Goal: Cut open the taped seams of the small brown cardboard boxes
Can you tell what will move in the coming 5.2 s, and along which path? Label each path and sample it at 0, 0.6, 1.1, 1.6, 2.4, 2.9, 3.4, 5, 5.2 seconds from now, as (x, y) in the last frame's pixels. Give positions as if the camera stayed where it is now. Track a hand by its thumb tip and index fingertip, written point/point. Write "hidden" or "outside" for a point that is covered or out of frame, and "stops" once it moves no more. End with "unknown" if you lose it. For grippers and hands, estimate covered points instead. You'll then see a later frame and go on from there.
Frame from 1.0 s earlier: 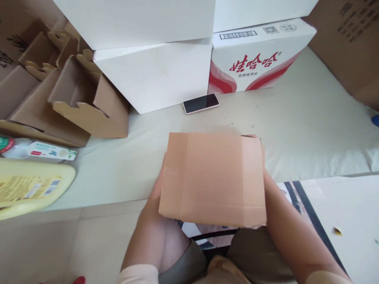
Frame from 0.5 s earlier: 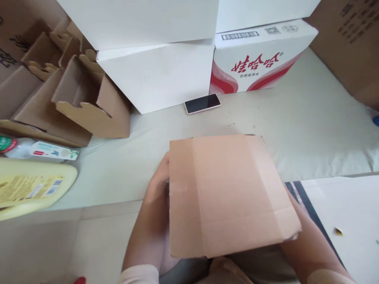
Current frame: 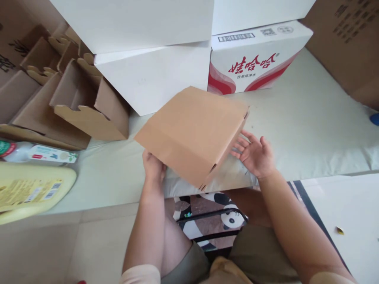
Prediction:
small brown cardboard box: (194, 134) (223, 148) (290, 120) outside hidden hidden hidden outside outside
small brown cardboard box: (92, 104) (92, 104) (92, 104) (92, 104) (92, 104) (104, 117) (195, 160) (166, 157) (185, 172)
white utility knife: hidden hidden hidden (254, 159) (254, 159) (254, 159) hidden (251, 152) (243, 154)
left hand: (165, 145)/(163, 144) (168, 153)/(168, 144) (173, 146)/(176, 142) (183, 148)/(183, 145) (161, 165)/(160, 165) (101, 176)/(95, 176) (146, 194)/(163, 175) (172, 182)/(160, 158) (176, 198)/(178, 182)
right hand: (261, 134)/(242, 132) (259, 138)/(249, 137) (315, 151)/(296, 160) outside (154, 137)/(157, 131) (120, 125)/(118, 125) (215, 148)/(221, 136) (256, 161)/(258, 153) (250, 161)/(246, 163)

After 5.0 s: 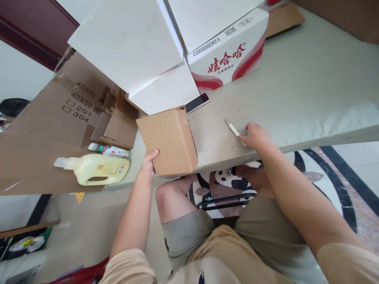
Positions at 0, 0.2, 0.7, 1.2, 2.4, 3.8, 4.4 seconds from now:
small brown cardboard box: (169, 142) (185, 152) (185, 154) (210, 146) (234, 146) (226, 148) (224, 149)
white utility knife: (235, 131) (223, 132) (210, 134) (240, 119) (266, 107) (255, 115) (243, 125)
left hand: (164, 150)/(162, 141) (171, 162)/(178, 157) (175, 165)/(177, 160) (196, 156)/(203, 155) (218, 146)/(221, 140) (222, 146)/(229, 142) (208, 142)/(204, 125)
right hand: (239, 137)/(244, 131) (230, 137)/(229, 140) (216, 135)/(216, 145) (226, 130)/(228, 136) (247, 114)/(247, 124) (232, 128)/(242, 134) (225, 137)/(242, 139)

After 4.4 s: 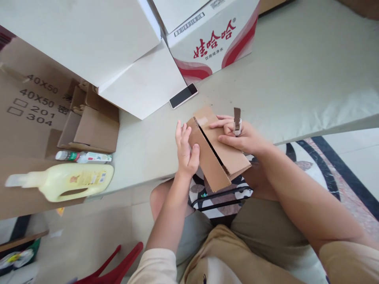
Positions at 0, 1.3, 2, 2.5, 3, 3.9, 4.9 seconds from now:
small brown cardboard box: (216, 150) (217, 151) (217, 150) (218, 150) (216, 148) (203, 153) (207, 151)
white utility knife: (237, 125) (236, 125) (237, 125) (239, 124) (248, 123) hidden (217, 147)
left hand: (197, 146)/(190, 127) (186, 137)/(192, 121) (189, 133)/(193, 132) (189, 134)/(198, 125) (188, 134)/(198, 130) (191, 144)/(199, 132) (195, 143)/(202, 131)

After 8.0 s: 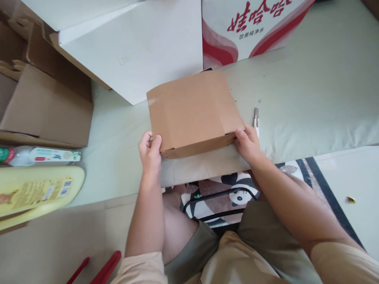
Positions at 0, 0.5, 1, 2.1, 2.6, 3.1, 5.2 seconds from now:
small brown cardboard box: (194, 113) (190, 139) hidden outside hidden hidden hidden
small brown cardboard box: (45, 108) (45, 108) (45, 108) (45, 108) (45, 108) (45, 108) (177, 155)
right hand: (232, 128)/(227, 125) (247, 123)/(243, 133) (254, 115)/(238, 114) outside (226, 128)/(227, 127) (27, 153)/outside (218, 140)/(205, 126)

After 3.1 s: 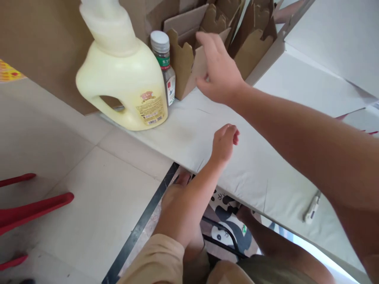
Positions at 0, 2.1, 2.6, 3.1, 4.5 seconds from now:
small brown cardboard box: (192, 54) (216, 160) (253, 141) (257, 161) (254, 161)
left hand: (233, 127)/(236, 137) (262, 130)/(265, 127) unknown
right hand: (203, 79)/(194, 52) (354, 198)/(337, 178) (315, 191)/(340, 175) (338, 191)/(337, 171) (325, 186)/(319, 168)

